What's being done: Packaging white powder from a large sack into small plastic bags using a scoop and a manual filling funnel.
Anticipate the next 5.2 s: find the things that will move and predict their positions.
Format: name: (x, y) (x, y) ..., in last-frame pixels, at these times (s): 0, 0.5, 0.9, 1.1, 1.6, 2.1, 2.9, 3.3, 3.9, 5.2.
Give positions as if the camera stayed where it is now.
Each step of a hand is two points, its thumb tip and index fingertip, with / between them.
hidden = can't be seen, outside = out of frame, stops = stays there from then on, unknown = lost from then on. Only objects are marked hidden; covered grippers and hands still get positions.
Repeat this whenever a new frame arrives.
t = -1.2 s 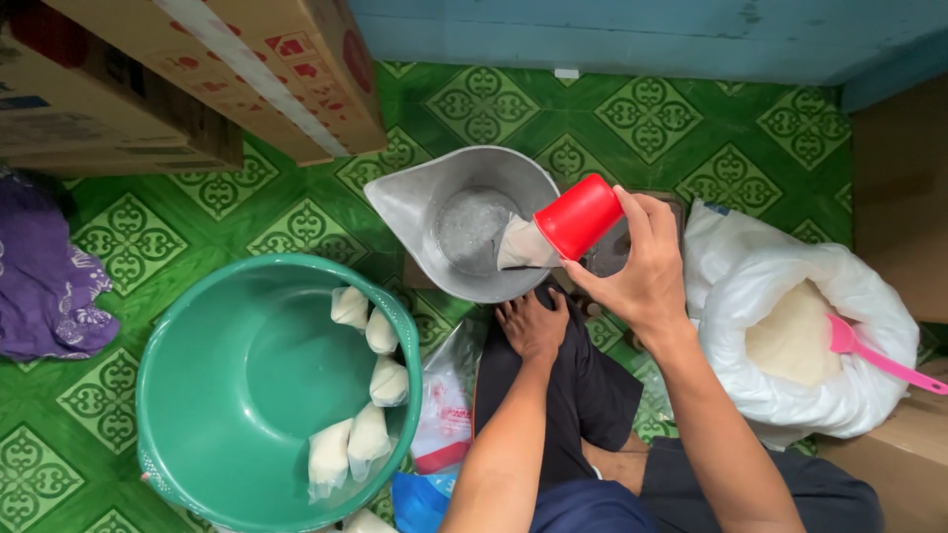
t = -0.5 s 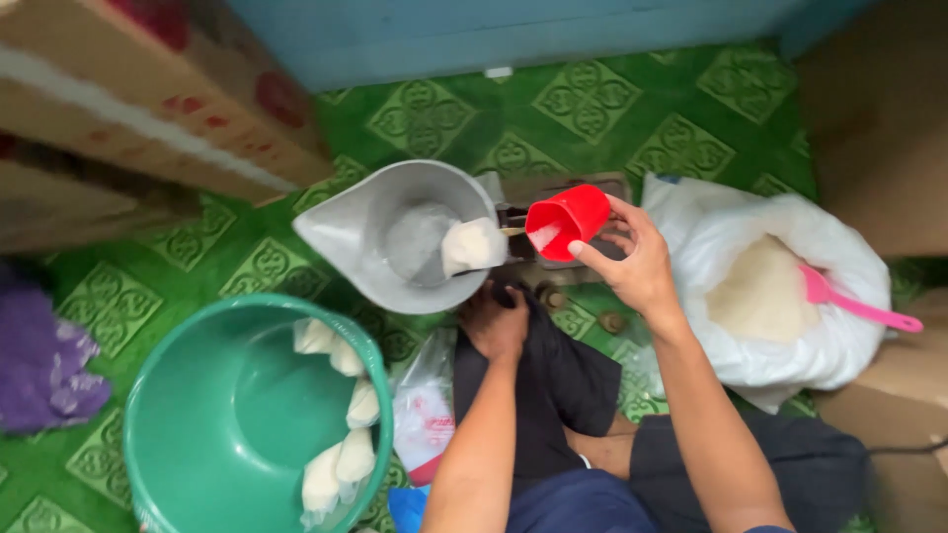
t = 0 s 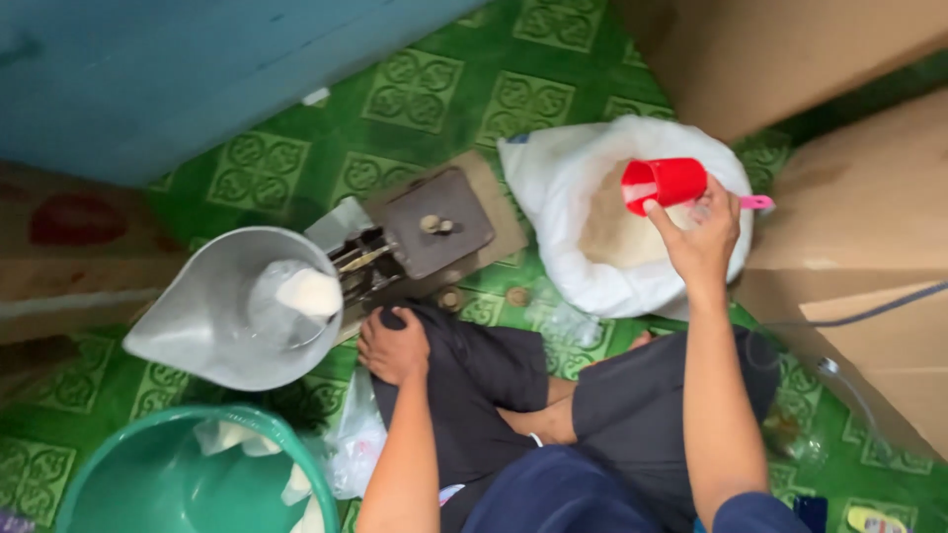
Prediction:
red plastic cup: (664, 185) (635, 209) (612, 233) (634, 220) (668, 213) (603, 195) (320, 272) (290, 283) (283, 284) (685, 225)
right hand: (641, 209)/(700, 177) (617, 234)/(659, 197) (596, 245)/(634, 234) (616, 228)/(649, 223) (667, 222)/(698, 210) (606, 211)/(636, 180) (333, 314)/(334, 229) (311, 323)/(297, 244) (308, 323)/(289, 245) (686, 252)/(721, 218)

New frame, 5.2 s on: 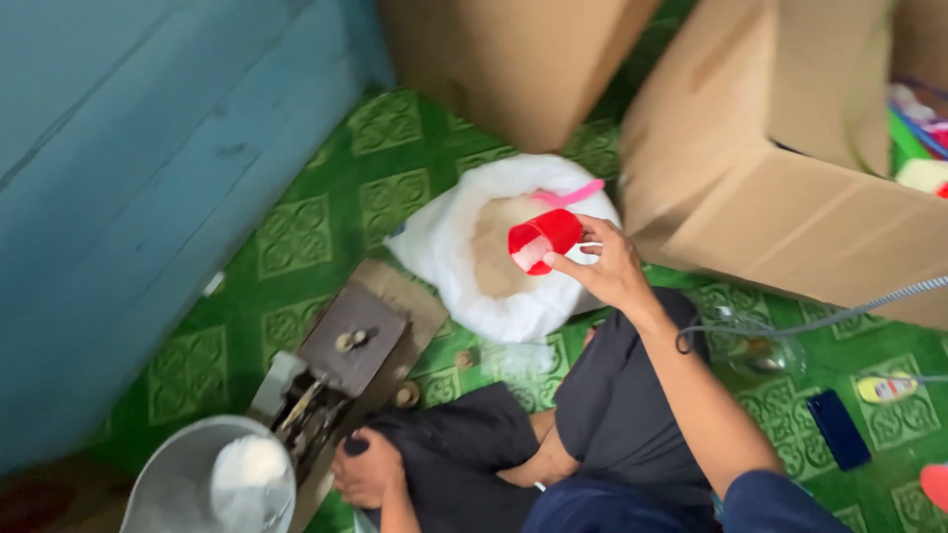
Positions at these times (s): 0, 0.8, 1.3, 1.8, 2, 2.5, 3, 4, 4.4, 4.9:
red plastic cup: (544, 240) (599, 240) (597, 236) (600, 234) (594, 235) (558, 246) hidden hidden hidden hidden
left hand: (355, 436)/(351, 446) (335, 436)/(334, 443) stops
right hand: (554, 262)/(570, 220) (611, 260)/(631, 224) (605, 260)/(626, 221) (603, 263)/(622, 220) (594, 265)/(612, 220) (563, 268)/(579, 226) unknown

